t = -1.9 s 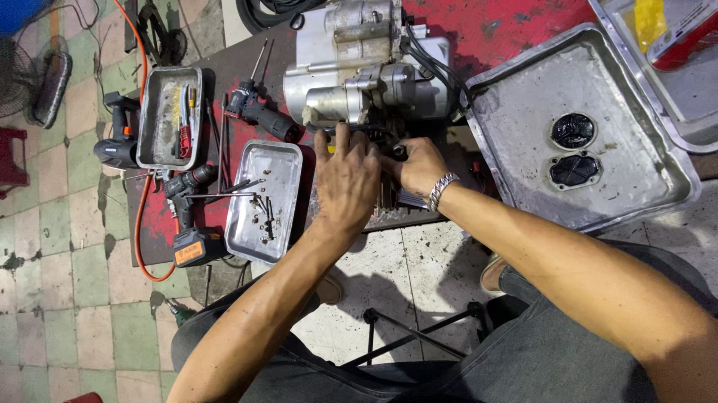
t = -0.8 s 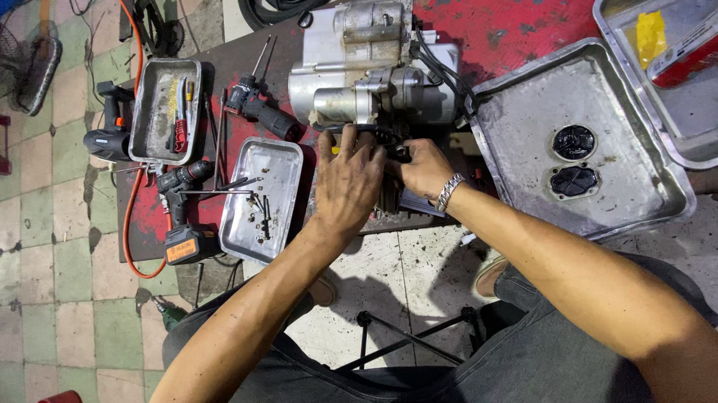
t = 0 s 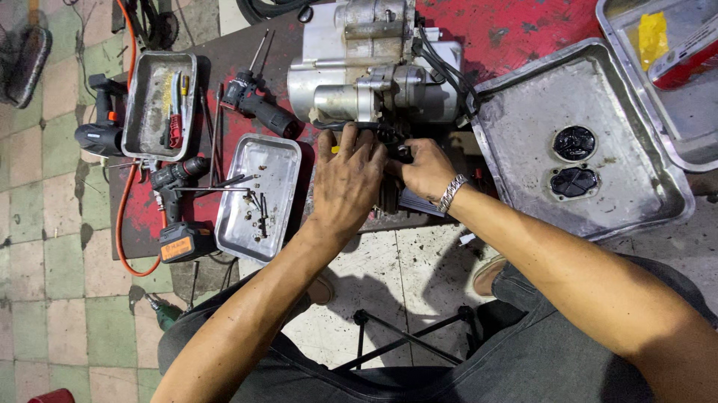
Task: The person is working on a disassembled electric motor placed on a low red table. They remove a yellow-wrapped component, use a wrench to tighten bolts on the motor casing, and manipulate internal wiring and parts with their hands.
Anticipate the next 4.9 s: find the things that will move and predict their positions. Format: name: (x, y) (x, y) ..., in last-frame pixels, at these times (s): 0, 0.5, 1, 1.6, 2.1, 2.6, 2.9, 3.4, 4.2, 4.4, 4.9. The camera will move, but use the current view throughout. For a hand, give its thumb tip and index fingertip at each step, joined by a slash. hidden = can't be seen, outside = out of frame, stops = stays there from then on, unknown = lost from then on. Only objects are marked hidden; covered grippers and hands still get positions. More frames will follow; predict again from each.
yellow-wrapped metal intake pipe: (335, 149) (335, 150) (336, 149) (334, 150) (334, 150) (333, 151) (333, 151) (337, 156) (344, 166) stops
torn brown gasket: hidden hidden hidden hidden hidden hidden hidden hidden (396, 174) (400, 195) (520, 174)
small steel combination wrench: (403, 151) (403, 153) (404, 152) (404, 153) (404, 155) (404, 154) (404, 153) (405, 154) (427, 155) (429, 176) (543, 192)
left hand: (377, 169)/(376, 151) (375, 170)/(371, 151) (375, 169)/(373, 148) (374, 170)/(378, 143) (374, 167)/(372, 148) (372, 167)/(372, 146) (372, 164)/(373, 139) (370, 168)/(373, 144) (380, 176)/(379, 155) (369, 211)/(367, 197) (278, 208)/(264, 206)
right hand: (384, 165)/(392, 157) (382, 165)/(396, 156) (379, 162)/(388, 152) (380, 165)/(391, 155) (379, 165)/(396, 155) (380, 165)/(392, 158) (381, 165)/(389, 155) (381, 164)/(396, 155) (407, 173)/(411, 179) (415, 196)/(421, 203) (531, 179)/(542, 192)

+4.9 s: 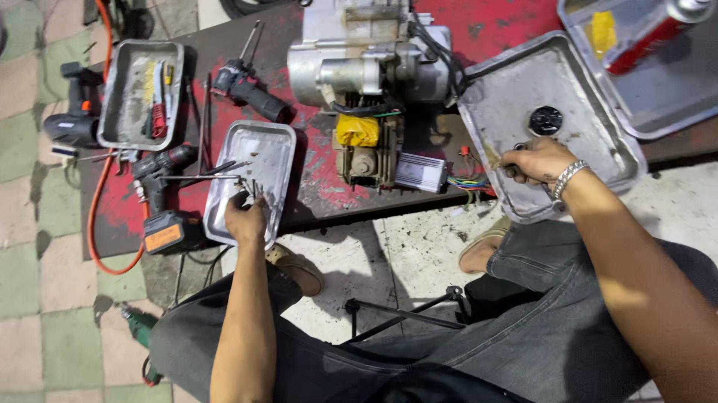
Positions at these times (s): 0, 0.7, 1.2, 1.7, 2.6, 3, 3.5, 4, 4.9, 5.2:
yellow-wrapped metal intake pipe: (357, 131) (357, 131) (355, 127) (352, 127) (362, 129) (354, 129) (356, 127) (348, 129) (342, 127) (357, 128)
torn brown gasket: (491, 157) (510, 120) stops
small steel combination wrench: (512, 170) (429, 135) (417, 131) (407, 127) (417, 128) (412, 126) (414, 125) (409, 127) (405, 126) (414, 127)
left hand: (260, 196)/(244, 195) (330, 145)/(322, 124) (346, 138)/(339, 128) (345, 137)/(341, 127) (345, 145)/(335, 118) (344, 144)/(344, 122) (349, 141)/(341, 131) (346, 142)/(340, 128) stops
right hand: (501, 159)/(511, 171) (404, 142)/(409, 124) (386, 144)/(391, 123) (390, 143)/(393, 125) (405, 143)/(399, 127) (399, 142)/(392, 125) (397, 141)/(395, 123) (394, 141)/(387, 120) (388, 141)/(379, 120) (407, 139)/(392, 117)

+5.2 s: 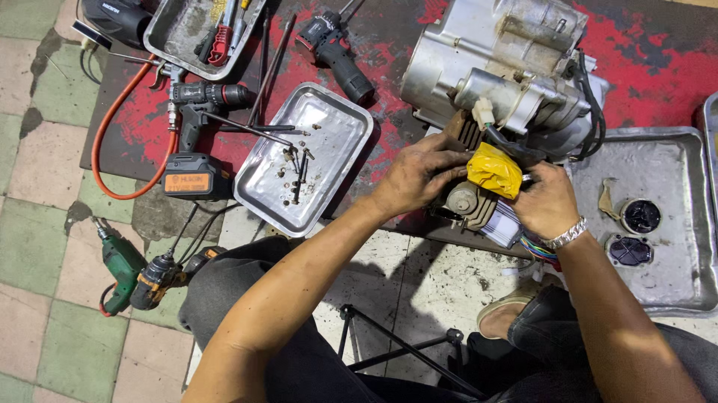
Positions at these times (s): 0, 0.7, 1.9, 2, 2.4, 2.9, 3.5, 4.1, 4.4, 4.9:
yellow-wrapped metal intake pipe: (495, 171) (495, 172) (494, 173) (492, 172) (491, 174) (488, 174) (490, 186) (490, 193) (486, 196) (491, 179)
small steel combination wrench: (526, 178) (528, 179) (526, 180) (524, 181) (524, 181) (521, 180) (523, 190) (523, 195) (520, 199) (524, 188)
left hand: (465, 175)/(470, 155) (460, 181)/(468, 148) (464, 174)/(463, 154) (462, 177)/(468, 153) (461, 176)/(466, 156) (453, 175)/(455, 157) (462, 178)/(466, 158) (462, 186)/(471, 158) (460, 182)/(454, 156) (459, 179)/(464, 147)
right hand: (511, 187)/(503, 157) (502, 185)/(497, 157) (499, 189)/(499, 164) (494, 188)/(496, 161) (503, 187)/(498, 161) (502, 190)/(497, 165) (501, 199)/(503, 171) (495, 203)/(498, 169) (509, 206)/(498, 175) (493, 198)/(503, 169)

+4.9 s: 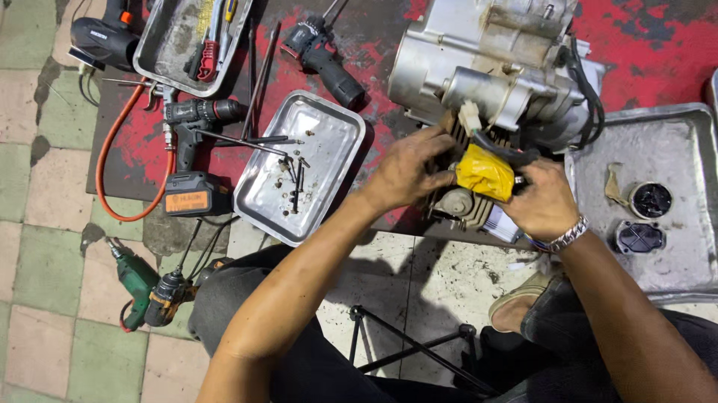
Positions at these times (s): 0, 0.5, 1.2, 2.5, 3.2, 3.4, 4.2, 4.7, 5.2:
yellow-wrapped metal intake pipe: (485, 174) (485, 163) (485, 170) (483, 173) (483, 173) (483, 174) (518, 127) (540, 177) (632, 193)
small steel combination wrench: (518, 180) (523, 174) (526, 180) (525, 184) (525, 184) (525, 185) (530, 165) (579, 222) (579, 240)
left hand: (449, 177)/(451, 145) (454, 178)/(459, 152) (451, 178)/(451, 150) (450, 186)/(450, 152) (451, 185)/(451, 155) (446, 181)/(452, 162) (313, 161)/(308, 161) (320, 160)/(308, 153) (415, 168)/(404, 157)
right hand: (488, 193)/(496, 162) (494, 177)/(496, 142) (509, 176)/(491, 141) (500, 180)/(486, 146) (501, 180)/(487, 146) (501, 180)/(486, 146) (492, 153)/(493, 140) (530, 203)/(512, 199) (626, 193)/(604, 202)

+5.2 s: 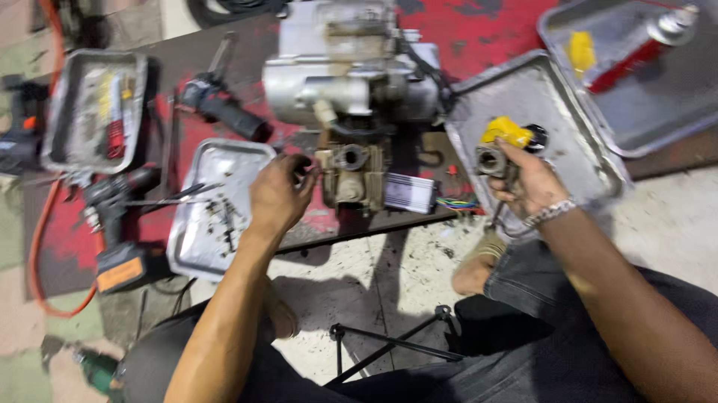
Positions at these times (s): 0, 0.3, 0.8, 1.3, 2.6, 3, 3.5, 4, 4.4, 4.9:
yellow-wrapped metal intake pipe: (503, 139) (525, 147) (511, 152) stops
small steel combination wrench: (453, 185) (468, 194) (488, 205) (327, 220) (310, 187) stops
left hand: (318, 171)/(307, 164) (324, 179)/(312, 170) (304, 207)/(292, 207) (322, 242)/(310, 231) (338, 229)/(326, 202) (342, 225)/(324, 187) (344, 228)/(317, 193) (332, 233)/(319, 207) (328, 226)/(320, 205) (327, 213)/(315, 206)
right hand: (503, 141)/(492, 153) (512, 150)/(506, 156) (501, 155)/(489, 175) (373, 227)/(369, 227) (399, 220)/(414, 190) (398, 223)/(407, 195) (387, 222)/(395, 191) (388, 244)/(397, 221) (389, 256)/(394, 230) (398, 254)/(400, 232)

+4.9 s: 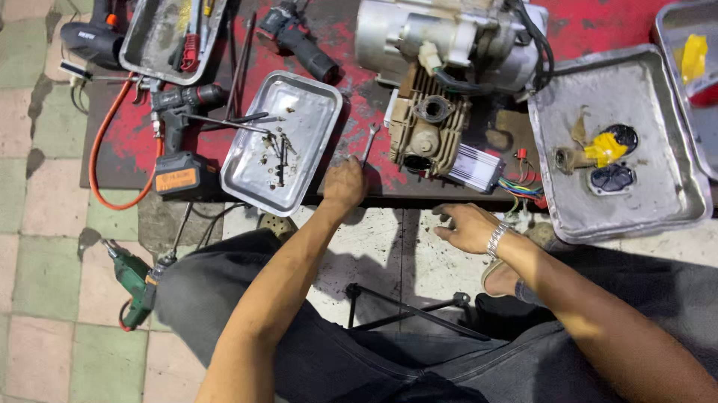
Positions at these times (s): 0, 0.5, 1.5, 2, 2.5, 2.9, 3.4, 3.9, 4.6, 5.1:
small steel combination wrench: (368, 147) (368, 163) (387, 196) (414, 206) (439, 203) (457, 185) (467, 151) hidden hidden (460, 161)
left hand: (367, 180)/(355, 170) (385, 196)/(375, 188) (400, 197)/(397, 191) (386, 189)/(391, 190) (411, 169)/(390, 150) (397, 147)/(380, 135) (398, 174)/(383, 159) (399, 203)/(389, 188) (389, 189)/(377, 175) (402, 151)/(367, 105)
right hand: (436, 232)/(441, 210) (433, 229)/(435, 214) (429, 222)/(436, 214) (448, 227)/(458, 219) (470, 223)/(470, 208) (478, 212)/(483, 210) (469, 196)/(466, 200) (455, 207)/(453, 212) (449, 199)/(448, 199) (461, 178)/(464, 177)

